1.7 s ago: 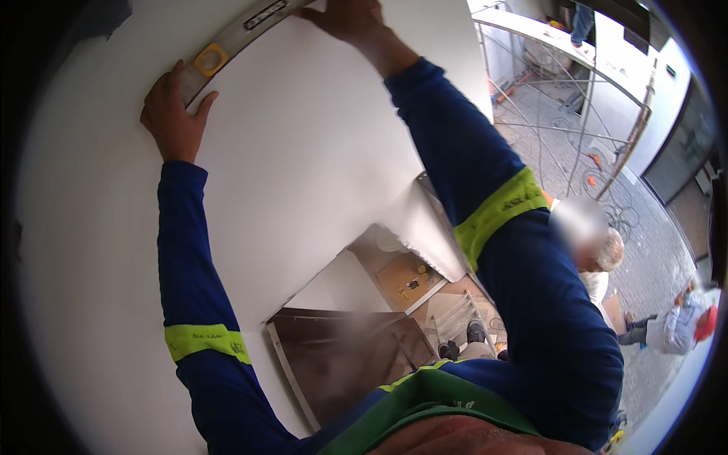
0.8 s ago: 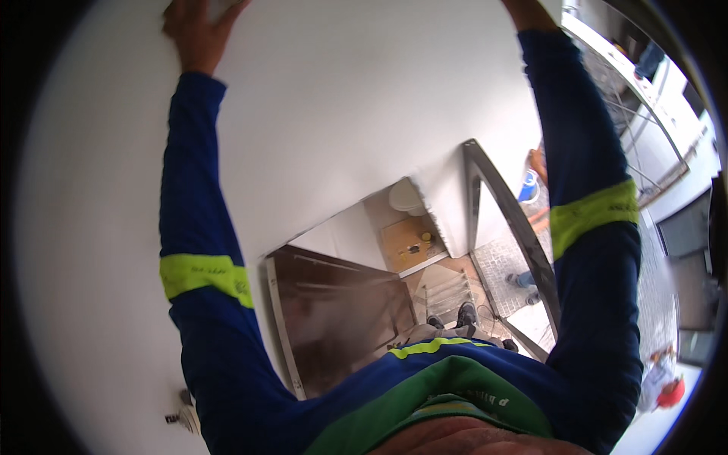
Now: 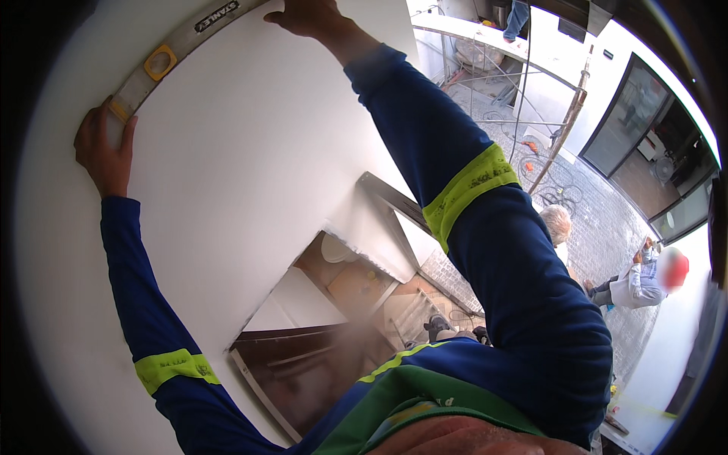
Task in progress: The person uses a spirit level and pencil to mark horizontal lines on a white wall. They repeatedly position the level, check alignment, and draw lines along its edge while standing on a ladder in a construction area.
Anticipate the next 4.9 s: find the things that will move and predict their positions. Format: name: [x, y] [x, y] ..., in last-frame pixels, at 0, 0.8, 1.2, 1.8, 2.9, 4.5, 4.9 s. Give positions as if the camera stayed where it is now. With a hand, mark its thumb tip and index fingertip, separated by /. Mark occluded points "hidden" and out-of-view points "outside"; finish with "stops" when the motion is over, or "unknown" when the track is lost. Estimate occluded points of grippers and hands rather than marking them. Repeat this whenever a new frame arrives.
silver and yellow Stanley spirit level: [227, 11] [240, 10] [241, 10] outside outside stops
yellow pencil: hidden hidden hidden outside [480, 64] [482, 216] [605, 128]
right hand: [266, 17]/outside [267, 18]/outside [268, 18]/outside [262, 25]/outside [482, 77]/[475, 71] [477, 222]/[478, 201] [599, 134]/[594, 125]

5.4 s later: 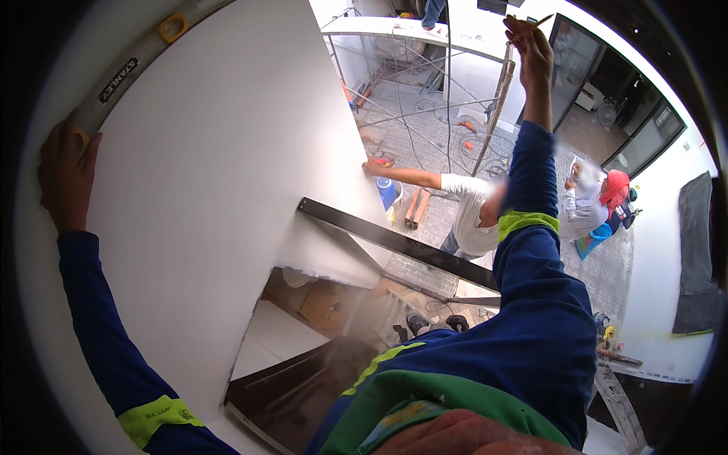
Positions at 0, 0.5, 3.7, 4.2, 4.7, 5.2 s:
yellow pencil: [538, 24] hidden [401, 251] stops
right hand: [528, 28]/[517, 18] outside [406, 259]/[415, 254] stops

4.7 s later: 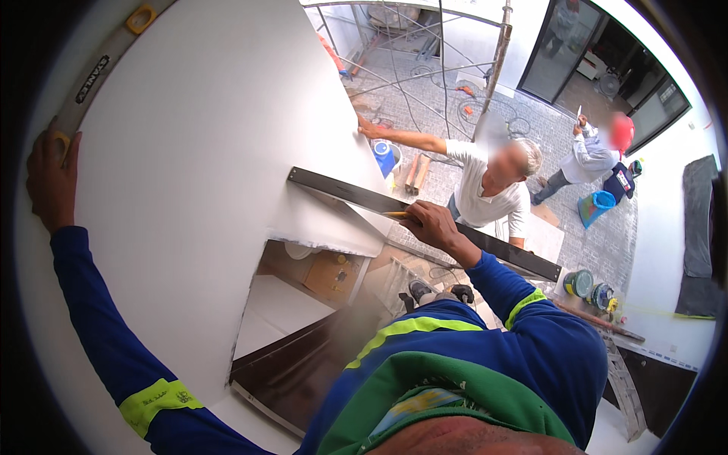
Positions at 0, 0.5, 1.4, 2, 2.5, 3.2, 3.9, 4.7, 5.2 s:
silver and yellow Stanley spirit level: [136, 24] [138, 22] [126, 42] [127, 45] [136, 30] [136, 34] [132, 42] [134, 46] [138, 43]
yellow pencil: [398, 215] [398, 213] [286, 114] [177, 20] [178, 24] [175, 28] [179, 26] [183, 25] [186, 24]
left hand: [66, 138]/[52, 122] [73, 133]/[55, 117] [81, 132]/[58, 119] [78, 147]/[53, 128] [58, 209]/[34, 204] [61, 210]/[37, 204] [64, 211]/[40, 202] [69, 214]/[44, 204] [73, 217]/[50, 203]
right hand: [404, 222]/[411, 215] [404, 223]/[412, 218] [290, 108]/[274, 95] [189, 20]/outside [184, 22]/outside [186, 26]/outside [189, 24]/outside stops

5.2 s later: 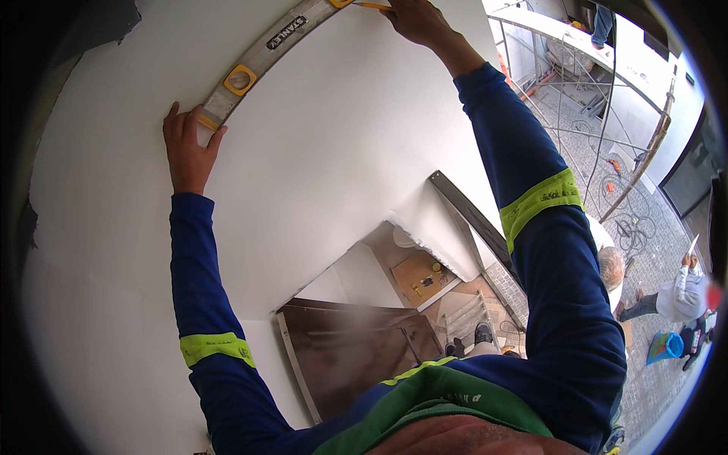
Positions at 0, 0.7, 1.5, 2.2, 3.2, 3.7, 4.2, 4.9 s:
silver and yellow Stanley spirit level: [325, 8] [322, 11] [320, 6] [320, 5] outside outside [319, 9] [228, 103]
yellow pencil: [375, 7] [373, 7] [370, 8] [369, 8] [363, 9] [362, 8] [373, 9] [344, 183]
left hand: [220, 125]/[200, 105] [219, 125]/[199, 107] [215, 127]/[194, 108] [213, 129]/[193, 109] [226, 113]/[200, 85] [254, 72]/[259, 35] [265, 47]/[290, 25] [269, 46]/[291, 19]
right hand: [382, 7]/outside [381, 9]/outside [376, 9]/outside [375, 8]/outside [371, 11]/outside [371, 11]/outside [375, 7]/outside [357, 190]/[349, 182]

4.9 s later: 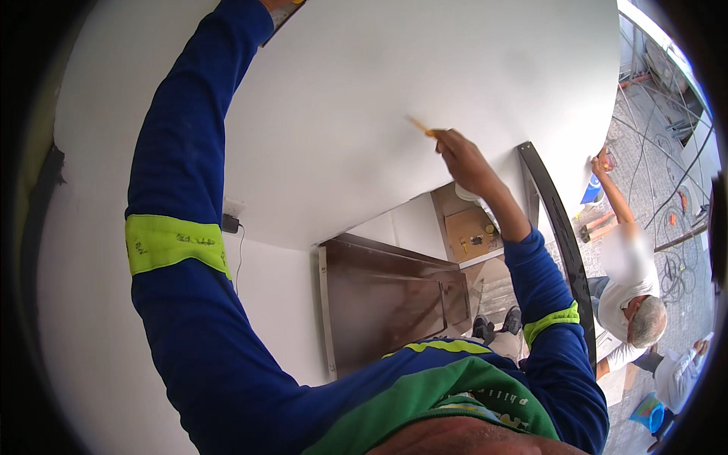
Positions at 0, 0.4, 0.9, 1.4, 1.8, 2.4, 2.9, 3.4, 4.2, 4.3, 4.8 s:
silver and yellow Stanley spirit level: [287, 14] [281, 21] outside outside outside hidden hidden hidden outside [295, 8] hidden
yellow pencil: [425, 129] [350, 91] [303, 49] [322, 39] hidden hidden hidden hidden outside outside [288, 37]
right hand: [440, 140]/[431, 128] [349, 104]/[338, 85] [305, 52]/[294, 46] [324, 44]/[316, 37] unknown

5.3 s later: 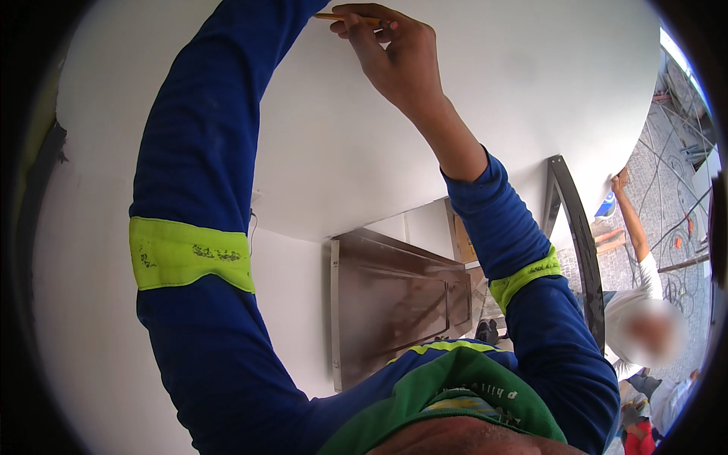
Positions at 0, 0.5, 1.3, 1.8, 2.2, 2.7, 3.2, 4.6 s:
silver and yellow Stanley spirit level: hidden hidden outside outside outside [221, 101] [218, 120] [197, 149]
left hand: outside outside outside outside outside [212, 145]/[187, 129] [204, 153]/[185, 142] [196, 166]/[179, 158]

